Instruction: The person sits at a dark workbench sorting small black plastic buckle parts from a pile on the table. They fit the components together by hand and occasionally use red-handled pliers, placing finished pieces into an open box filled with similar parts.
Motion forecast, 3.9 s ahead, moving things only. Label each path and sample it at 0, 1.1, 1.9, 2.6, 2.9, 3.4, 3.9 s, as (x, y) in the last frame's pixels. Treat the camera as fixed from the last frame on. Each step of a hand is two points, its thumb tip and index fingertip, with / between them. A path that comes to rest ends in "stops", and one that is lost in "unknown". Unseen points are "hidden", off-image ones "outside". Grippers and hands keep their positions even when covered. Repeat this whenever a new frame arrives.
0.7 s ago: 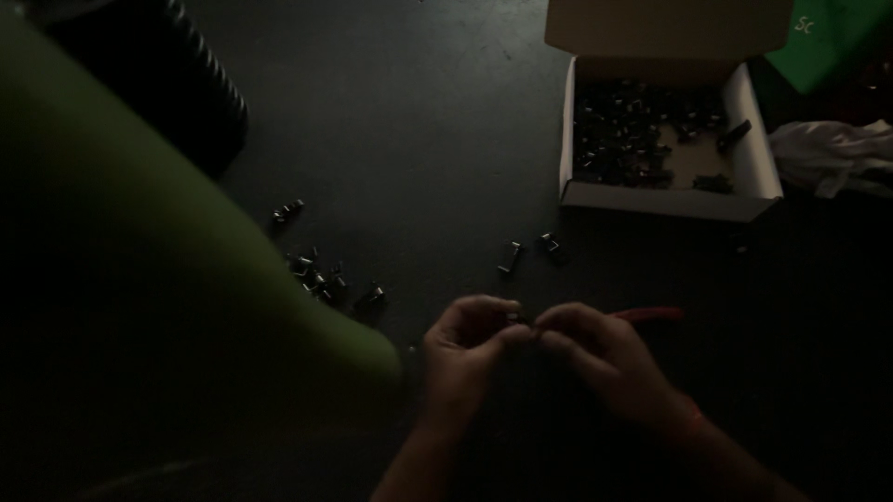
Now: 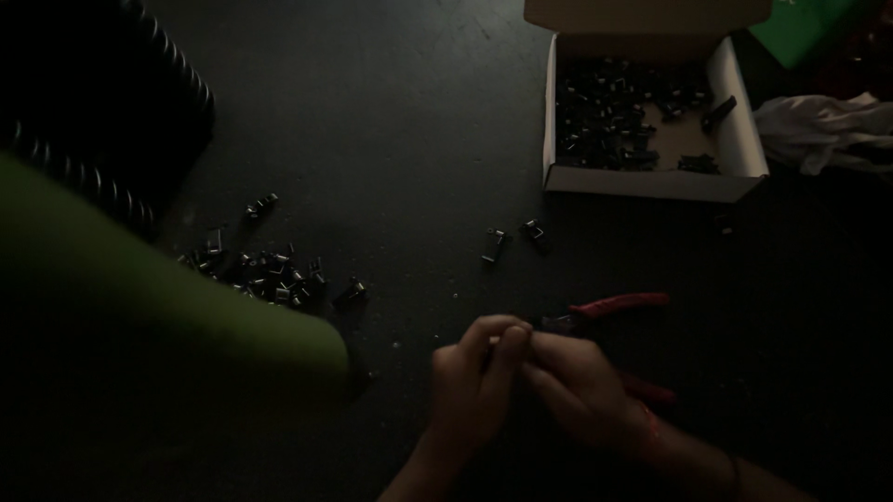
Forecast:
red-handled pliers: (597, 319) (586, 309) (561, 339) (569, 321) (597, 308) (590, 306) (590, 306)
small black plastic buckle: (529, 339) (507, 322) (513, 331) (503, 319) (538, 330) hidden hidden
left hand: (498, 325)/(500, 317) (500, 329)/(508, 321) (498, 336)/(505, 330) (484, 322)/(499, 313) (515, 336)/(531, 332) (451, 305)/(464, 277) (505, 329)/(506, 322)
right hand: (532, 361)/(521, 365) (579, 345)/(557, 287) (549, 366)/(529, 307) (564, 357)/(541, 300) (566, 352)/(552, 318) (541, 366)/(543, 339) (547, 369)/(534, 359)

